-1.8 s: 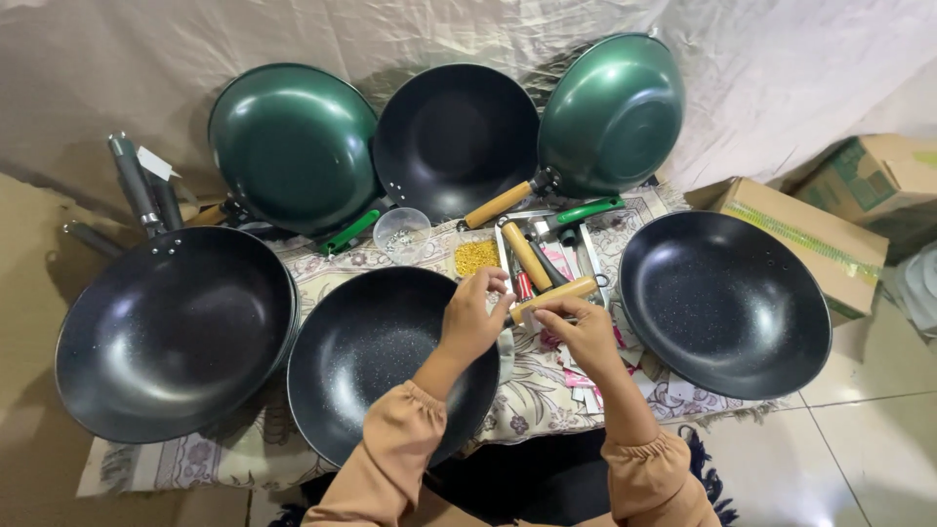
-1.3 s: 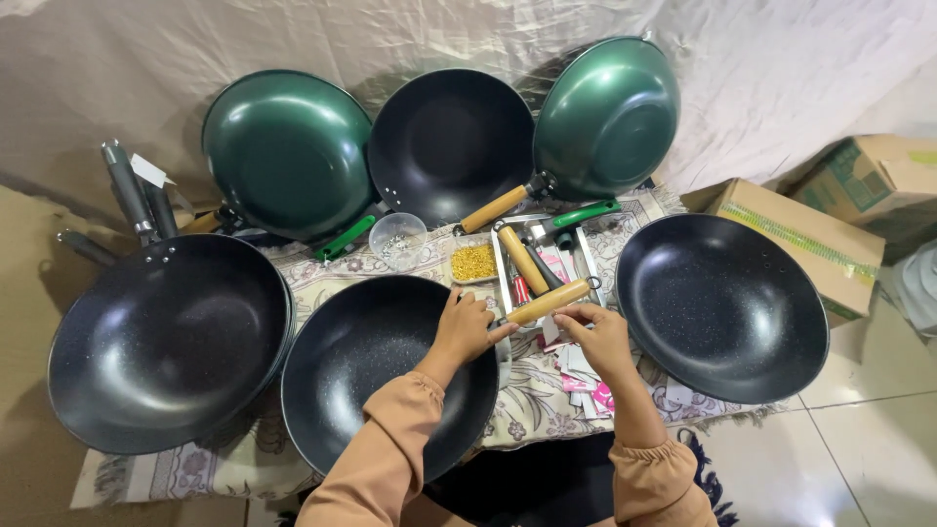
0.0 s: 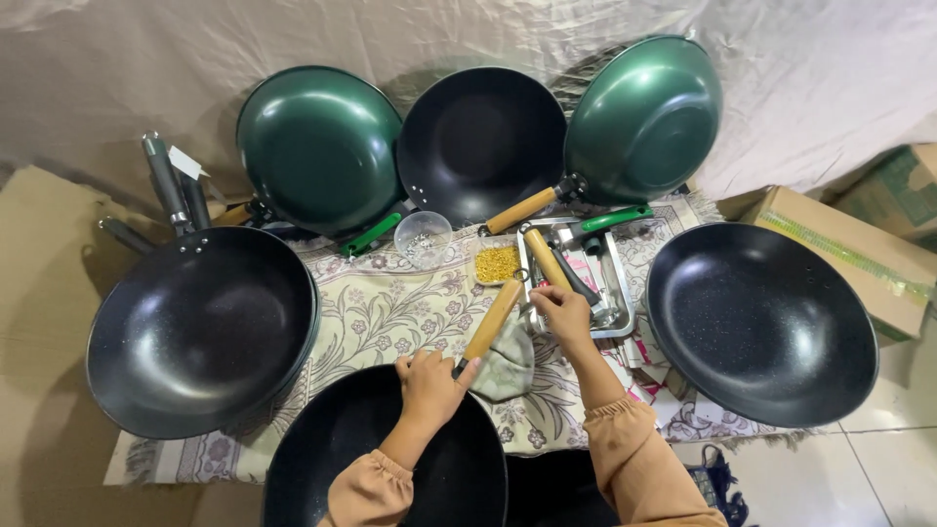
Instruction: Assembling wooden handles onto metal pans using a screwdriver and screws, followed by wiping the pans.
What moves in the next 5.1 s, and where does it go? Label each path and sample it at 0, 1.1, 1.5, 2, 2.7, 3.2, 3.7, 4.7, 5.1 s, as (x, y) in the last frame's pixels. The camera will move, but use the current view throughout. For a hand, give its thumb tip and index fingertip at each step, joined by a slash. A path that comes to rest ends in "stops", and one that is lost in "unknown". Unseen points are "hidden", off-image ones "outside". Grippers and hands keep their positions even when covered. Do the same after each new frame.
left hand: (481, 360)/(452, 374) (524, 284)/(521, 278) (525, 278)/(523, 280) (522, 277)/(520, 278) (530, 276)/(529, 275) (529, 283)/(523, 253) (530, 286)/(530, 256) (529, 286)/(526, 261) (531, 287)/(532, 267)
right hand: (530, 297)/(532, 294) (522, 283)/(520, 276) (521, 284)/(521, 279) (522, 285)/(522, 280) (536, 292)/(536, 278) (539, 288)/(540, 272) (538, 288)/(541, 270) (535, 287)/(534, 283) (535, 287)/(536, 285)

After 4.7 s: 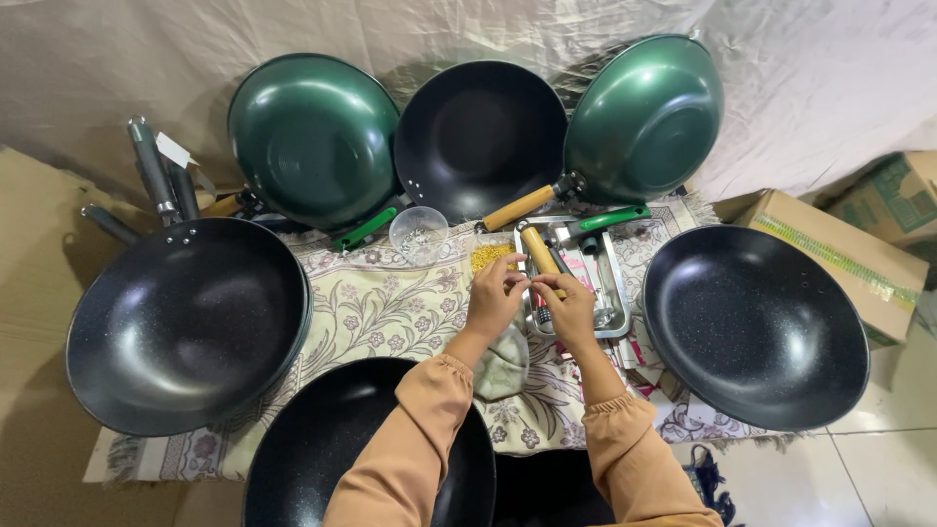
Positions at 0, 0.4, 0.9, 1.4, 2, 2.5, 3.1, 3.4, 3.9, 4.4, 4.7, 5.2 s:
left hand: (527, 284)/(525, 258) (529, 285)/(531, 264) (524, 282)/(517, 260) (521, 279)/(514, 259) (522, 281)/(517, 263) (523, 282)/(517, 264) (524, 283)/(516, 266) (524, 282)/(513, 264) (525, 284)/(513, 265) (528, 284)/(518, 271) (528, 286)/(518, 275) (528, 280)/(526, 280)

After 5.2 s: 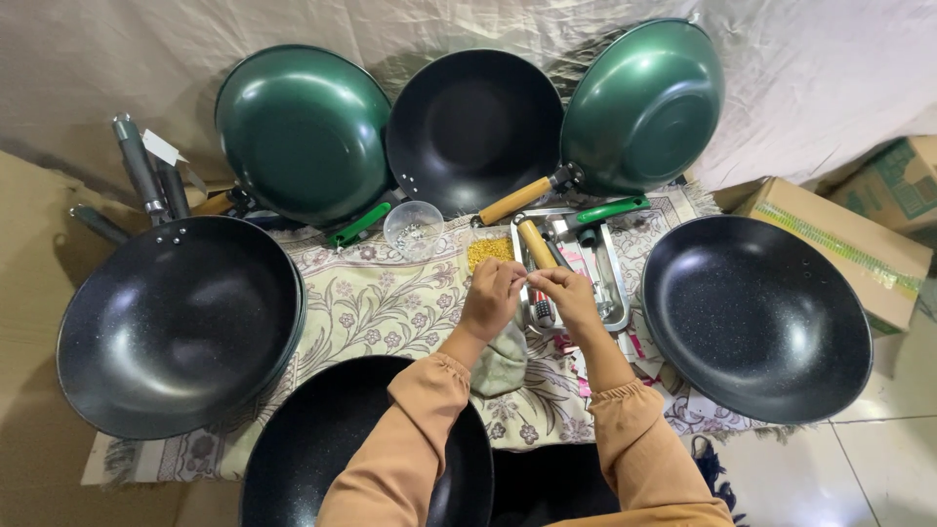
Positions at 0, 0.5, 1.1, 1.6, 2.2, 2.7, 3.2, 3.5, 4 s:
black wok with wooden handle: (367, 464) (366, 463) (366, 463) (367, 464) (364, 469) (393, 430) (402, 404) stops
pale wiping cloth: (501, 363) (501, 363) (501, 363) (501, 363) (501, 363) (501, 363) (501, 363) (501, 335) (507, 319)
left hand: (526, 274)/(523, 275) (525, 273)/(524, 275) (523, 280)/(512, 259) (520, 275)/(511, 257) (498, 341)/(483, 323) (509, 320)/(496, 303) (481, 330)/(473, 297) (481, 333)/(474, 298) (475, 335)/(473, 299)
right hand: (527, 279)/(529, 278) (526, 276)/(524, 279) (529, 275)/(525, 276) (531, 271)/(532, 270) (505, 303)/(509, 314) (532, 272)/(530, 285) (516, 315)/(517, 297) (501, 362)/(493, 339) (534, 312)/(542, 292)

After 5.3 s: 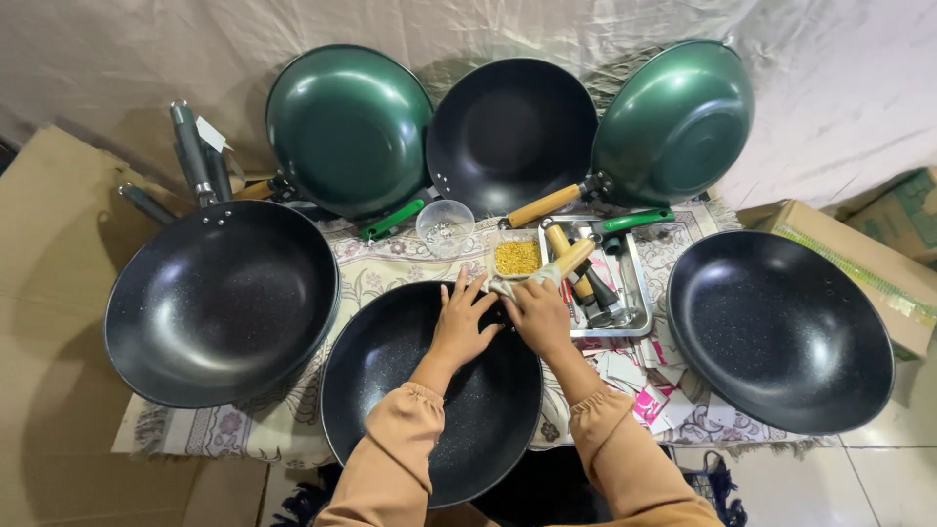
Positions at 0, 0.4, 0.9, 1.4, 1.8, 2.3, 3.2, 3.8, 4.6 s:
pale wiping cloth: (530, 281) (530, 276) (553, 255) (534, 285) (544, 275) (569, 255) (535, 286) stops
left hand: (500, 330)/(498, 299) (498, 328)/(500, 295) (498, 328)/(501, 296) (498, 328)/(499, 296) (498, 328)/(503, 296) (500, 329)/(504, 296) (499, 329)/(499, 296) (496, 328)/(496, 295) (462, 317)/(457, 275)
right hand: (506, 297)/(513, 291) (514, 285)/(523, 285) (539, 255)/(553, 258) (504, 297)/(516, 297) (532, 271)/(541, 269) (551, 256)/(559, 255) (516, 307)/(518, 291) (513, 300)/(513, 290) (501, 312)/(510, 294)

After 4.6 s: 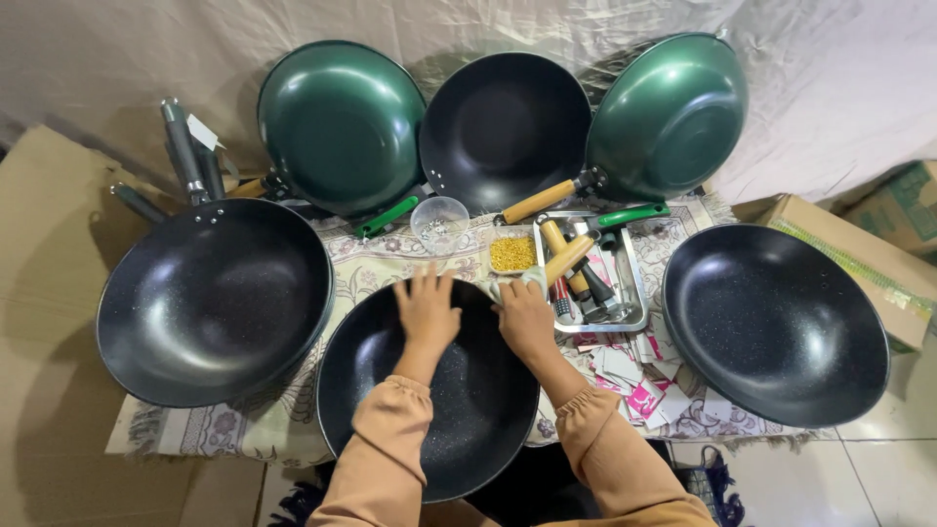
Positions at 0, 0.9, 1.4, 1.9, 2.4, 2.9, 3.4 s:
black wok with wooden handle: (427, 389) (481, 352) stops
pale wiping cloth: (520, 283) (550, 254) (465, 243) (433, 290) (475, 360) (509, 292) (423, 289)
left hand: (455, 315)/(449, 273) (400, 302)/(391, 292) (398, 301)/(389, 296) (397, 302)/(387, 295) (397, 301)/(388, 296) (398, 301)/(390, 297) (395, 305)/(382, 289)
right hand: (494, 310)/(502, 291) (525, 278)/(527, 254) (459, 269)/(448, 243) (436, 312)/(416, 293) (475, 382)/(463, 351) (513, 309)/(508, 287) (422, 317)/(419, 287)

